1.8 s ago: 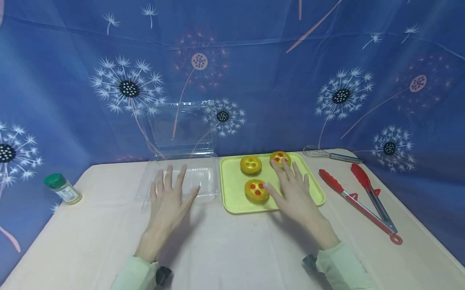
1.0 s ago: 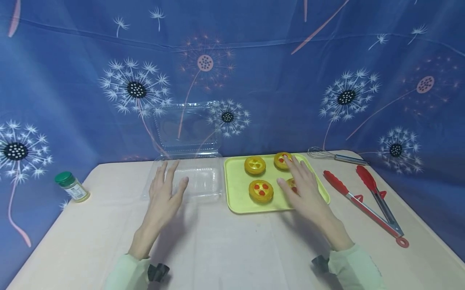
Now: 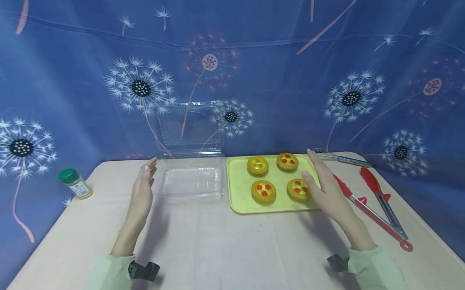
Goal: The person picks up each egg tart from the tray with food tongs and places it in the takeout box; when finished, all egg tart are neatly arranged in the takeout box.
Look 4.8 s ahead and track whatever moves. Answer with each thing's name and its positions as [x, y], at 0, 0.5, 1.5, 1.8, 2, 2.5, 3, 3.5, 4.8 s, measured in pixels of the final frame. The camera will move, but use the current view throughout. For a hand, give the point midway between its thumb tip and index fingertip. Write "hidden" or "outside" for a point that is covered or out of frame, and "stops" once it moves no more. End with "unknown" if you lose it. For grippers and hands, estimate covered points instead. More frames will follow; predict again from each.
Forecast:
red-tipped metal food tongs: [375, 204] [375, 204] [375, 204] [375, 204] [375, 204] [375, 204] [375, 204] [375, 202] [372, 186]
left hand: [153, 162] [139, 166] [148, 183] [150, 185] stops
right hand: [310, 161] [326, 158] [347, 160] [351, 161] [354, 162] [363, 164] [385, 175] [395, 201] [379, 196]

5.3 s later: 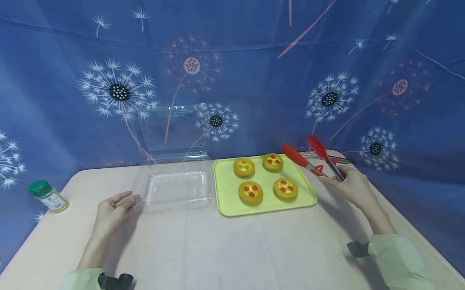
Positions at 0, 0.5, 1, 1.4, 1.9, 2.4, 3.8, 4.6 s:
red-tipped metal food tongs: [326, 168] [308, 168] [301, 167] [300, 166] [299, 166] [301, 163] [245, 168] [214, 181]
egg tart with red topping: [272, 162] [272, 162] [272, 162] [272, 162] [273, 162] [274, 156] [215, 161] [185, 178]
right hand: [332, 175] [316, 174] [312, 178] [312, 178] [309, 178] [313, 174] [254, 173] [224, 190]

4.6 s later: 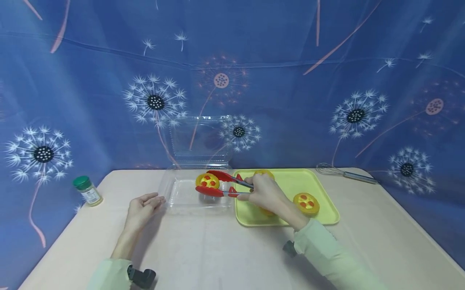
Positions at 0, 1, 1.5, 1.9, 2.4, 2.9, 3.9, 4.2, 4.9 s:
red-tipped metal food tongs: [236, 188] [211, 192] [206, 193] [206, 192] [211, 189] [227, 184] [314, 187] [330, 194] [348, 210]
egg tart with red topping: [208, 183] [186, 192] [180, 195] stops
right hand: [245, 197] [221, 202] [217, 203] [218, 202] [221, 201] [236, 195] [323, 190] [341, 198] [361, 216]

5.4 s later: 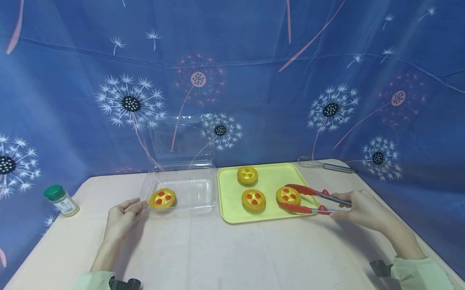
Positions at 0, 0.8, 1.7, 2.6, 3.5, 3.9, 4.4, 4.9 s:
red-tipped metal food tongs: [325, 203] [317, 194] [261, 182] [212, 187] [206, 185] [205, 185] [206, 184] [213, 179]
egg tart with red topping: [288, 197] [277, 185] [227, 173] [185, 185] stops
right hand: [337, 208] [329, 196] [271, 186] [222, 197] [217, 194] [215, 194] [214, 187] [222, 183]

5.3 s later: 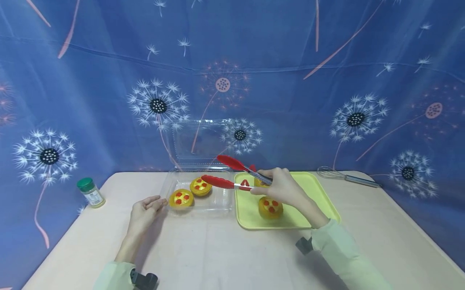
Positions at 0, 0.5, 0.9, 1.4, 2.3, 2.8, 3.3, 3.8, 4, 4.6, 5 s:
red-tipped metal food tongs: [248, 180] [280, 179] [295, 185] [293, 188] [290, 188] [288, 184] [273, 183] [251, 188] [246, 188] [241, 188] [240, 188]
egg tart with yellow-green topping: [263, 182] [263, 182] [263, 182] [263, 182] [265, 181] [262, 174] [244, 172] [223, 180] [219, 183] [217, 187] [218, 188]
right hand: [259, 183] [291, 182] [303, 190] [301, 193] [298, 196] [297, 190] [282, 188] [259, 193] [255, 193] [250, 194] [253, 199]

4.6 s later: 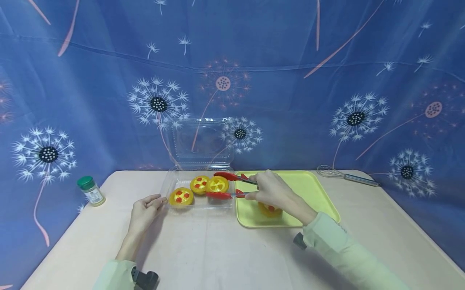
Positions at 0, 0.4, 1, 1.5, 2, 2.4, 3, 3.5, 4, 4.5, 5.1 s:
red-tipped metal food tongs: [241, 187] [240, 187] [234, 189] [235, 188] [233, 185] [233, 185] [233, 184] [236, 183] [273, 181] [301, 199] [303, 213]
right hand: [251, 193] [253, 197] [247, 199] [247, 198] [244, 195] [246, 194] [245, 195] [245, 188] [283, 186] [312, 204] [313, 218]

